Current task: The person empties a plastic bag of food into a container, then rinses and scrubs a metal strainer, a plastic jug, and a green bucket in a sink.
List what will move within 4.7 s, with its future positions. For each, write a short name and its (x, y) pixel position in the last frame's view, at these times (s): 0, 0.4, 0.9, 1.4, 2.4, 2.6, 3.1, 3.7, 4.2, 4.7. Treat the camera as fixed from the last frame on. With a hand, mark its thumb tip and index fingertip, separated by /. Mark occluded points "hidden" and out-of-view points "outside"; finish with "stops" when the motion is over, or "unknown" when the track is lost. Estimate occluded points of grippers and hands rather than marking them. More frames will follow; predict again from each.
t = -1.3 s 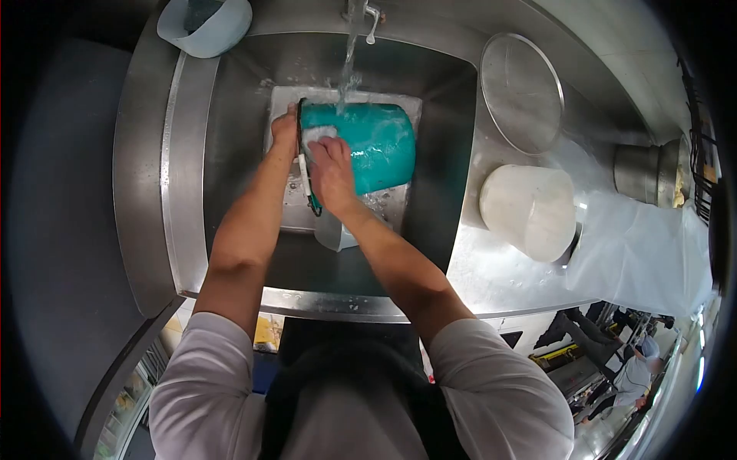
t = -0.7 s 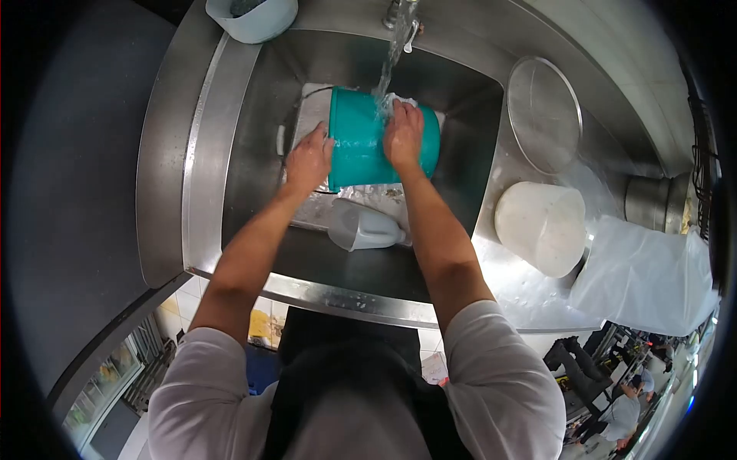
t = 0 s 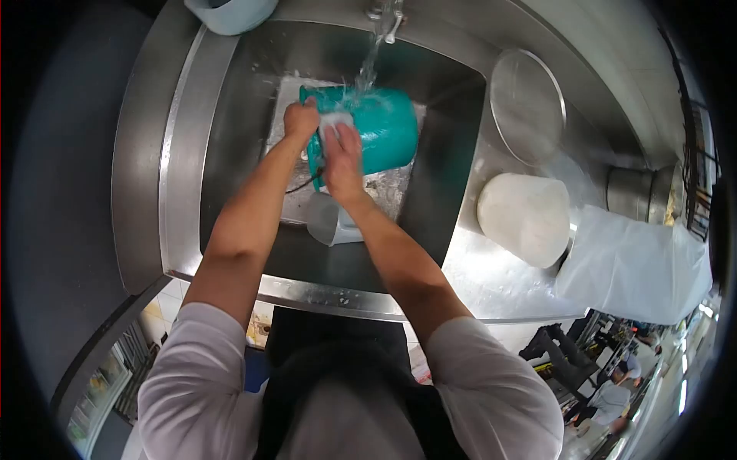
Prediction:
green plastic bucket: (362, 132) (354, 121) (351, 124) (341, 151) (351, 131) (343, 142) (341, 147) (347, 156) stops
soapy sponge: (335, 122) (397, 94) (390, 82) (379, 118) (567, 241) (538, 244) hidden hidden hidden hidden
round metal mesh strainer: (527, 107) (527, 107) (527, 107) (527, 107) (527, 107) (527, 107) (527, 107) (527, 107) (521, 102) (346, 152)
left hand: (312, 97)/(308, 109) (316, 121)/(301, 119) (331, 170)/(319, 166) (296, 117)/(293, 129) (359, 199)/(358, 194) (355, 171)/(346, 166) (286, 140)/(274, 121) (394, 76)/(395, 72) (369, 79)/(376, 75) (273, 133)/(278, 133)
right hand: (335, 155)/(334, 133) (386, 109)/(394, 93) (384, 90)/(394, 81) (374, 137)/(377, 118) (568, 254)/(571, 230) (561, 225)/(570, 213) (346, 74)/(333, 74) (404, 74)/(395, 71) (500, 123)/(493, 113) (408, 171)/(414, 169)

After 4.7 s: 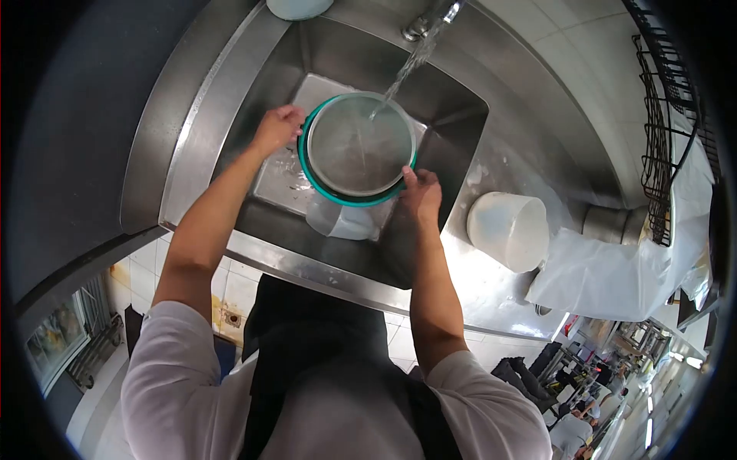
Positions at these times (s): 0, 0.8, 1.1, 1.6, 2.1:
green plastic bucket: (357, 153) (357, 153) (357, 153) (352, 150) (330, 113)
round metal mesh strainer: (360, 145) (358, 149) (355, 151) (354, 152) (340, 112)
left hand: (302, 113)/(305, 116) (360, 127)/(374, 107) (350, 130)/(359, 119) (306, 138)/(305, 132) (291, 133)/(289, 131)
right hand: (412, 171)/(417, 171) (384, 87)/(378, 84) (374, 103)/(369, 99) (401, 112)/(395, 111) (339, 237)/(350, 231)

